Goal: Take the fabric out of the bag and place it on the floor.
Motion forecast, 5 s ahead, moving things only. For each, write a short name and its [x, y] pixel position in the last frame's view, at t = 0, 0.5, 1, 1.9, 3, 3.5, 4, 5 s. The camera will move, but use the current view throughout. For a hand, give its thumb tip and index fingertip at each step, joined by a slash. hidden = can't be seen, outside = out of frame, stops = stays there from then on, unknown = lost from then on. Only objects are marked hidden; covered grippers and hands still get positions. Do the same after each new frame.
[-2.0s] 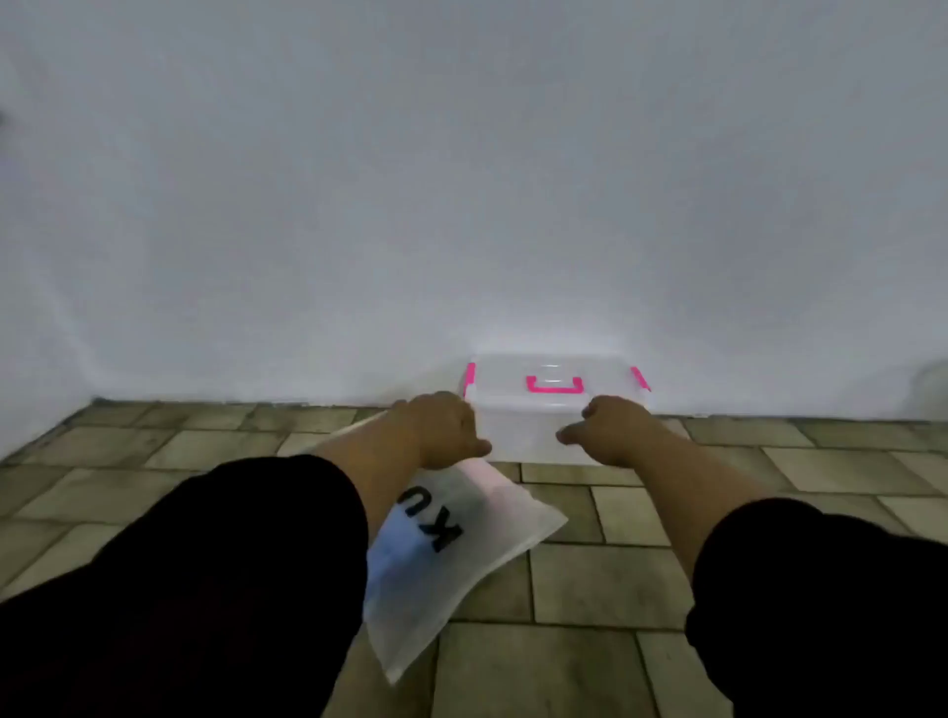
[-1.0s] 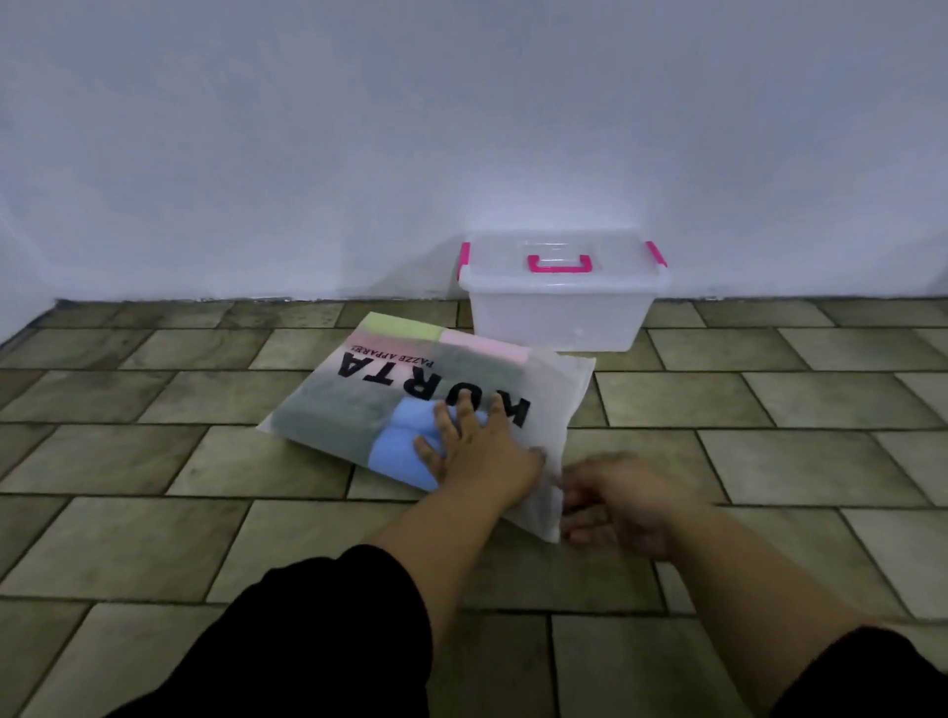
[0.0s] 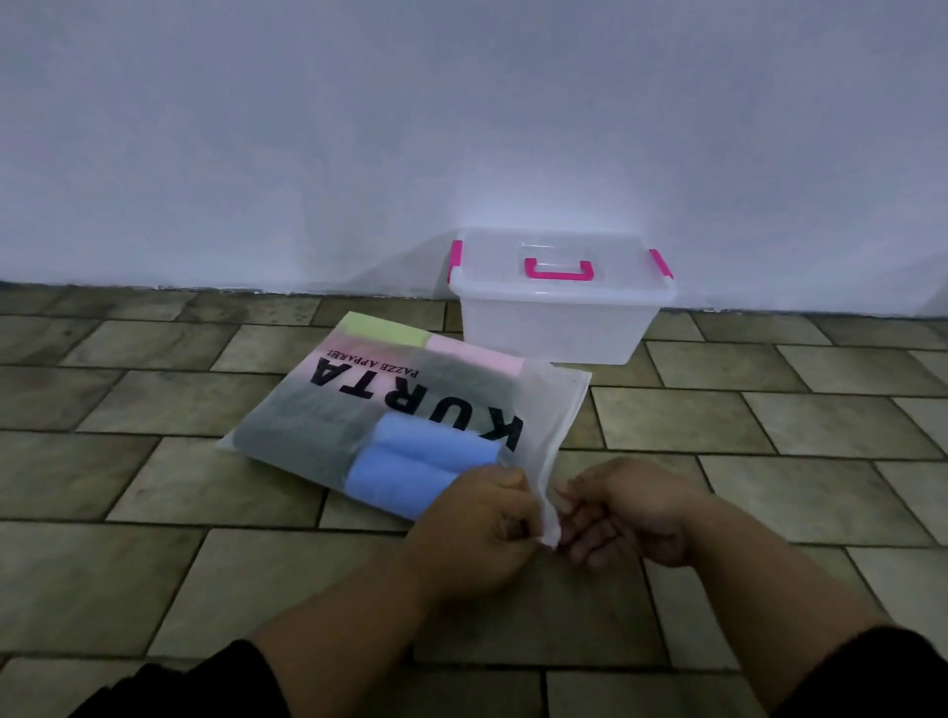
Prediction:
translucent KURTA plastic bag: [410, 419] [409, 411] [416, 423] [391, 404] [385, 419] stops
dark green fabric roll: hidden hidden hidden hidden [510, 395] [582, 386] [576, 372] [563, 331]
blue fabric roll: [436, 443] [436, 443] [436, 443] [436, 443] [436, 443] [436, 443] [436, 443] [607, 381]
left hand: [544, 533]/[533, 537] [554, 531]/[538, 540] [549, 557]/[543, 548] [491, 409]/[499, 359] [486, 445]/[475, 369] [487, 442]/[471, 368] [467, 436]/[465, 368] [469, 436]/[462, 372]
right hand: [557, 492]/[555, 520] [550, 540]/[550, 554] [591, 384]/[586, 381] [498, 424]/[503, 441] [502, 422]/[520, 415] [623, 404]/[621, 384] [568, 438]/[590, 419] [600, 422]/[621, 400]

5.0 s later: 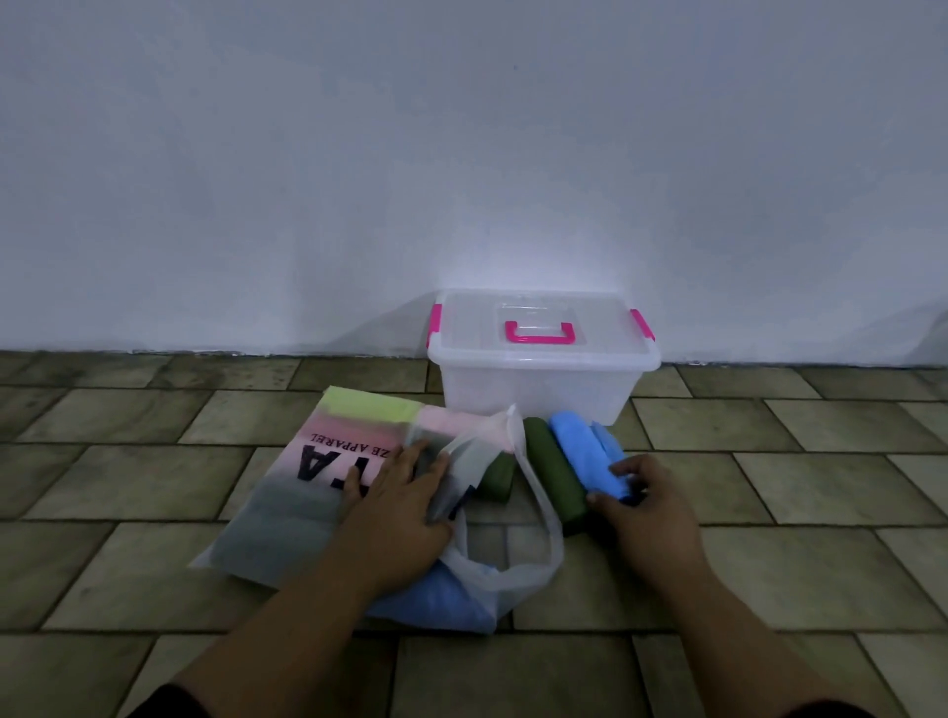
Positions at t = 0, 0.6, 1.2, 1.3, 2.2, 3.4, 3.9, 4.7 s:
translucent KURTA plastic bag: [363, 503] [352, 490] [349, 498] [347, 500] [350, 502] [344, 497] [354, 500] [321, 537]
blue fabric roll: [591, 457] [573, 499] stops
dark green fabric roll: [489, 474] [479, 476] [623, 457] [617, 467] [541, 442] stops
blue fabric roll: [432, 604] [432, 604] [432, 604] [432, 604] [432, 604] [484, 536] [629, 459] [658, 472]
pink fabric roll: [459, 425] [459, 425] [459, 425] [459, 425] [459, 425] [459, 425] [459, 425] [456, 509]
left hand: [449, 515]/[442, 442] [431, 479]/[460, 419] [445, 480]/[455, 420] [445, 482]/[454, 421] [485, 607]/[472, 483] [480, 582]/[447, 464] [508, 531]/[477, 432] [432, 489]/[442, 430]
right hand: [587, 495]/[608, 471] [476, 487]/[492, 455] [669, 465]/[699, 452] [659, 479]/[688, 464] [503, 579]/[513, 545] [483, 553]/[470, 500] [651, 489]/[668, 460] [480, 527]/[478, 466]

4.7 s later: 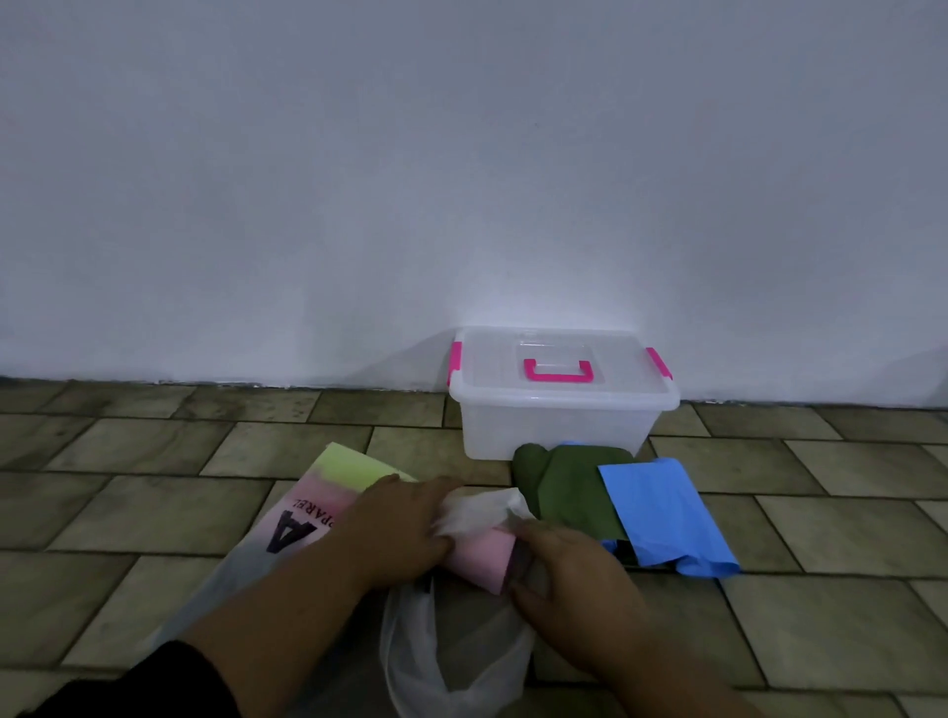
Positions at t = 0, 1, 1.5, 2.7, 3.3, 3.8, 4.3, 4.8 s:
translucent KURTA plastic bag: [341, 577] [345, 577] [385, 618] [401, 615] [429, 593] [394, 601] [356, 596] [360, 590]
pink fabric roll: [478, 552] [611, 479] [655, 539] stops
pink fabric roll: hidden hidden hidden hidden hidden [483, 603] [483, 603] [591, 556]
left hand: [452, 529]/[462, 469] [477, 544]/[463, 484] [329, 501]/[324, 509] [301, 497]/[298, 522] [324, 364]/[321, 391] [405, 475]/[355, 410] [435, 556]/[420, 494] [434, 541]/[416, 489]
right hand: [501, 571]/[499, 507] [593, 529]/[622, 489] [508, 655]/[547, 558] [532, 655]/[577, 564] [535, 655]/[587, 563] [542, 661]/[587, 563] [507, 628]/[515, 558] [631, 559]/[639, 525]

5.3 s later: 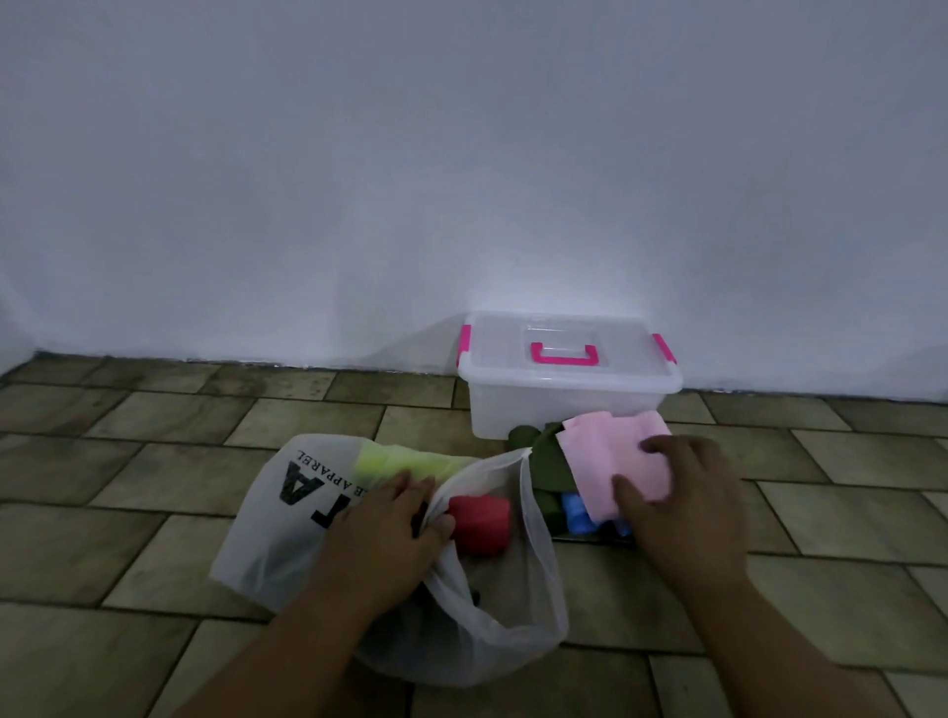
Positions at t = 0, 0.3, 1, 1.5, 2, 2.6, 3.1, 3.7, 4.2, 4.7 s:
translucent KURTA plastic bag: [370, 551] [366, 554] [375, 561] [352, 573] [362, 584] [389, 618] [390, 583] [368, 568] [321, 580] [306, 559]
red fabric roll: [478, 524] [470, 526] [640, 439] [652, 448] stops
dark green fabric roll: hidden hidden hidden [473, 590] [550, 552] [637, 596] stops
lime yellow fabric roll: [412, 465] [412, 465] [412, 465] [412, 465] [412, 465] [412, 465] [412, 494] [494, 569] [486, 566] [466, 540]
left hand: [447, 511]/[430, 465] [443, 522]/[437, 476] [441, 521]/[438, 478] [431, 538]/[428, 485] [432, 540]/[424, 491] [405, 503]/[377, 456] [307, 416]/[309, 430] [247, 406]/[250, 406] [457, 593]/[428, 496] [411, 565]/[377, 500]
right hand: [610, 482]/[636, 449] [462, 546]/[472, 495] [630, 479]/[663, 460] [458, 619]/[451, 573] [593, 579]/[592, 539] [500, 632]/[527, 549] [497, 644]/[536, 548] [489, 672]/[532, 556] [490, 613]/[504, 544] [498, 553]/[489, 509]

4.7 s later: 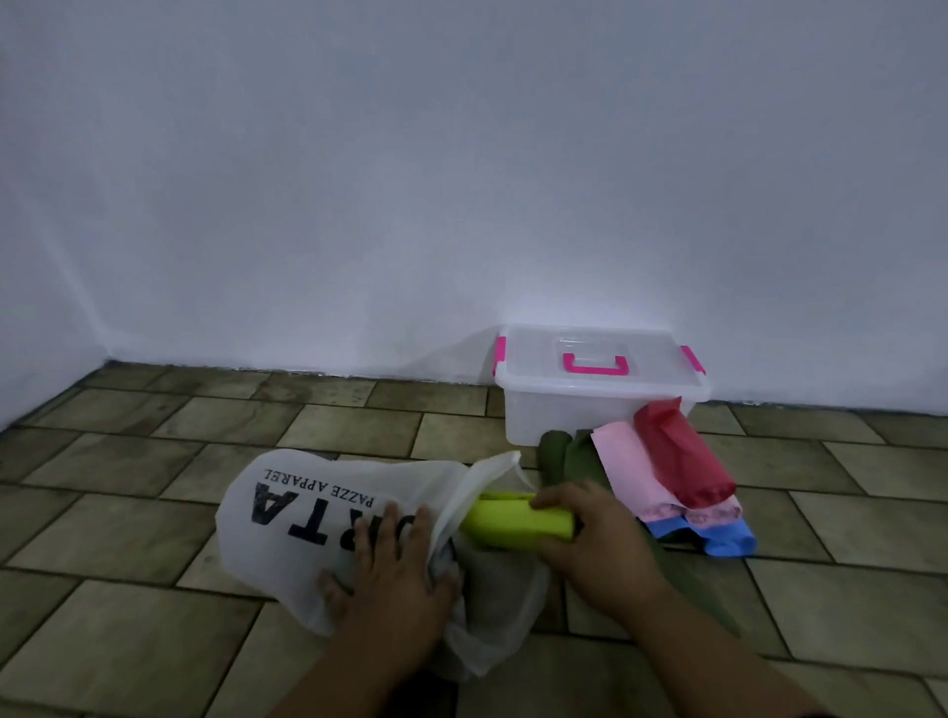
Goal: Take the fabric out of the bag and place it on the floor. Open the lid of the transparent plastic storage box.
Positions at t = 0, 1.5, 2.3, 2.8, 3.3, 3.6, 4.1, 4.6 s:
translucent KURTA plastic bag: [370, 540] [326, 496] [373, 441] [366, 423] stops
dark green fabric roll: [554, 452] [554, 452] [554, 452] [559, 453] [534, 450] hidden hidden hidden
blue fabric roll: hidden hidden hidden [608, 510] [572, 518] stops
dark green fabric roll: [584, 459] [584, 459] [584, 459] [582, 471] [546, 466] stops
blue fabric roll: [723, 537] [723, 537] [723, 537] [720, 538] [660, 547] [669, 544] stops
pink fabric roll: [649, 503] [649, 503] [649, 503] [645, 499] [595, 500] stops
pink fabric roll: [634, 468] [634, 468] [634, 468] [636, 468] [591, 468] stops
red fabric roll: [683, 454] [683, 454] [683, 454] [679, 454] [632, 455] [645, 452] stops
lime yellow fabric roll: [518, 521] [519, 478] [519, 478] [482, 452] [457, 445] [458, 515] stops
dark green fabric roll: hidden [557, 448] [518, 460] [517, 457] [494, 453] stops
left hand: [455, 558]/[422, 497] [402, 464]/[356, 461] [453, 510]/[427, 482] [542, 479]/[499, 441] [512, 473]/[477, 435] [513, 376]/[484, 349] [488, 341]/[481, 364] [480, 337]/[452, 326]
right hand: [537, 547]/[528, 505] [573, 495]/[586, 457] [550, 496]/[550, 476] [711, 455]/[709, 446] [657, 461]/[654, 452] [706, 390]/[700, 399] [678, 354]/[679, 369] [614, 359]/[618, 340]

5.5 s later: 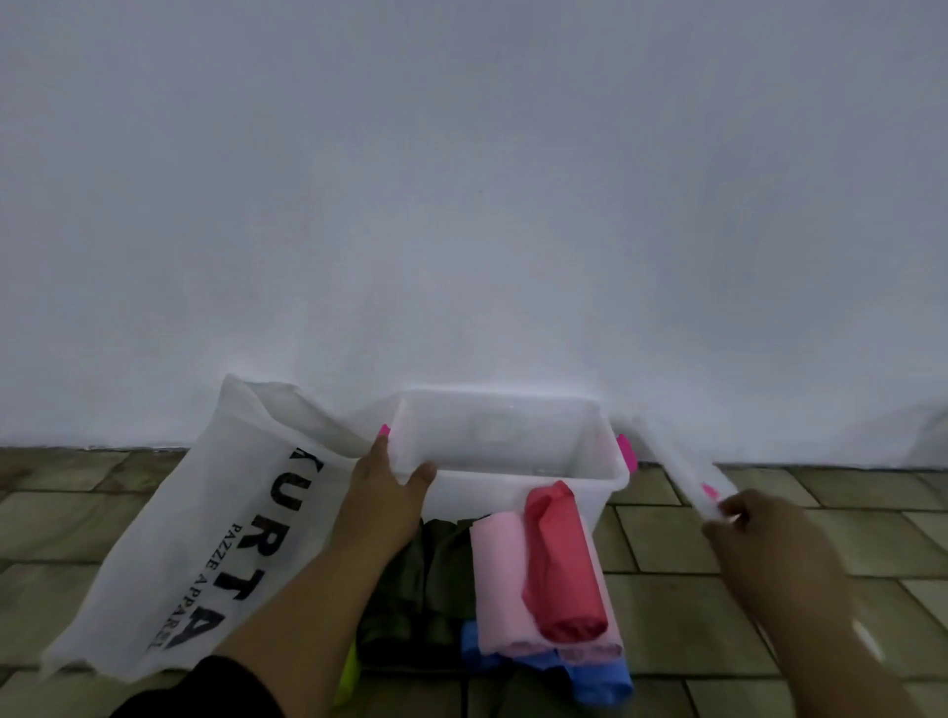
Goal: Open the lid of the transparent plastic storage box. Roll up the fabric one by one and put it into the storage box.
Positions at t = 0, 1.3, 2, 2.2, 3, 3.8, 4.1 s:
clear box lid with pink handle: [711, 496] [690, 582] stops
dark green fabric roll: [541, 699] outside outside outside outside outside outside
left hand: [428, 455]/[384, 421] outside/[472, 717] outside outside outside/[498, 708] outside outside
right hand: [712, 519]/[715, 502] outside outside outside outside outside outside

